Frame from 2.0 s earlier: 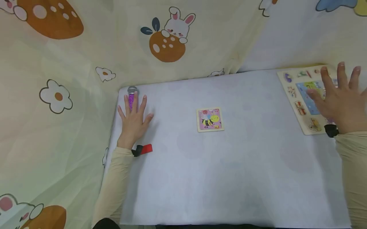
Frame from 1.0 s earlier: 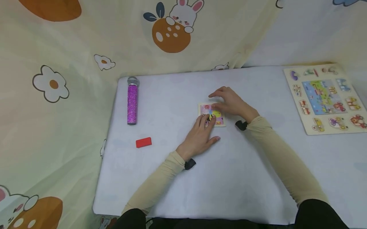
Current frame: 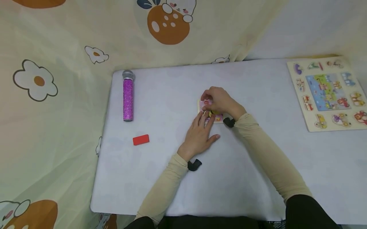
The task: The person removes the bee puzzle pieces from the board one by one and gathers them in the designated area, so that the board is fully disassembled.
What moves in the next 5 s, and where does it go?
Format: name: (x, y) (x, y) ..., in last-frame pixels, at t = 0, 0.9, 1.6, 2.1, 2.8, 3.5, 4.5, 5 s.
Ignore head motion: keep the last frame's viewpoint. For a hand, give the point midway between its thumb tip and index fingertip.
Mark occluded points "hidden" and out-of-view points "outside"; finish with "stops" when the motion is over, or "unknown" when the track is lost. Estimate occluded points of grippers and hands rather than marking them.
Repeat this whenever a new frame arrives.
pink corner puzzle piece: (205, 104) (204, 104) (204, 103) (203, 103) (210, 96) (241, 85) stops
right hand: (204, 104) (204, 104) (204, 104) (204, 104) (213, 95) (244, 84) (244, 84) (229, 92)

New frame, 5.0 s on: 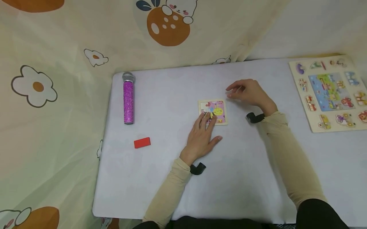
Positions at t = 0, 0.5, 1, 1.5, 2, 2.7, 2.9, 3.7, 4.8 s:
pink puzzle piece with red heart: (212, 104) (211, 104) (212, 104) (212, 104) (212, 104) (212, 103) (220, 97) (253, 86) (253, 85)
right hand: (230, 93) (215, 104) (215, 105) (215, 105) (215, 105) (216, 103) (223, 98) (258, 84) (257, 84)

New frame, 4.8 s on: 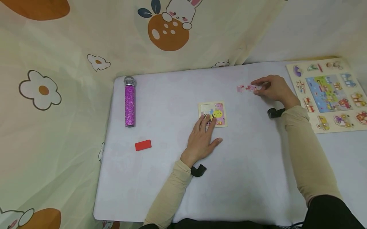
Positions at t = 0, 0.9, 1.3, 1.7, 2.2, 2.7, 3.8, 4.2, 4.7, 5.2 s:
pink corner puzzle piece with yellow tab: (220, 107) (219, 107) (219, 107) (219, 107) (220, 107) (220, 107) (260, 87) (266, 88) stops
right hand: (256, 87) (225, 105) (222, 106) (223, 106) (222, 107) (222, 107) (264, 85) (270, 85) stops

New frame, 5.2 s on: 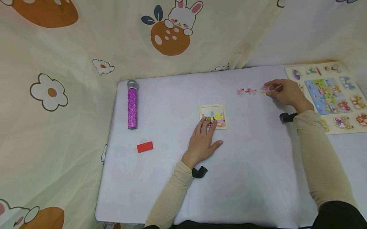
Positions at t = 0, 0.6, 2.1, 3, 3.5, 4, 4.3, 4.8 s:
bee tail puzzle piece: (205, 116) (205, 116) (207, 118) (206, 117) (212, 108) (229, 99) (237, 100) (245, 100)
right hand: (269, 88) (249, 93) (209, 115) (210, 116) (216, 106) (232, 98) (240, 99) (248, 100)

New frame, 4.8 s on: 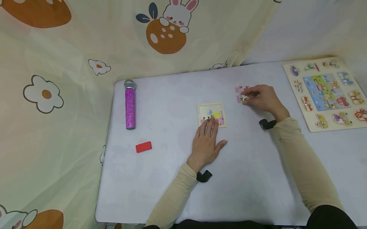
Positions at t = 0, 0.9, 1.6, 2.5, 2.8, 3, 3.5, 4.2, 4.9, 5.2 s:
striped bee body puzzle piece: (211, 114) (211, 114) (211, 114) (210, 114) (210, 114) (210, 114) (211, 114) (212, 115) (219, 109) (231, 104)
right hand: (246, 98) (246, 98) (232, 102) (213, 114) (214, 114) (214, 113) (214, 114) (215, 113) (223, 106) (234, 103)

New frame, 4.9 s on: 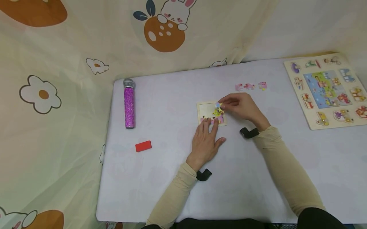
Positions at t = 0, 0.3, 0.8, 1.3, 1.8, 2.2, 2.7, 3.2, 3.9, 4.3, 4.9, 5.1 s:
striped bee body puzzle piece: (219, 107) (231, 102) (253, 92) (254, 94) (253, 95) (253, 95) (253, 95) (253, 95) (253, 95) (253, 95) hidden hidden
yellow bee face puzzle piece: (218, 114) (218, 114) (218, 114) (218, 114) (218, 114) (218, 114) (218, 114) (218, 113) (218, 113) (218, 112) (236, 101) (247, 96)
right hand: (223, 104) (234, 101) (258, 92) (258, 93) (258, 93) (251, 95) (227, 107) (222, 112) (222, 113) (221, 113) (241, 100) (252, 95)

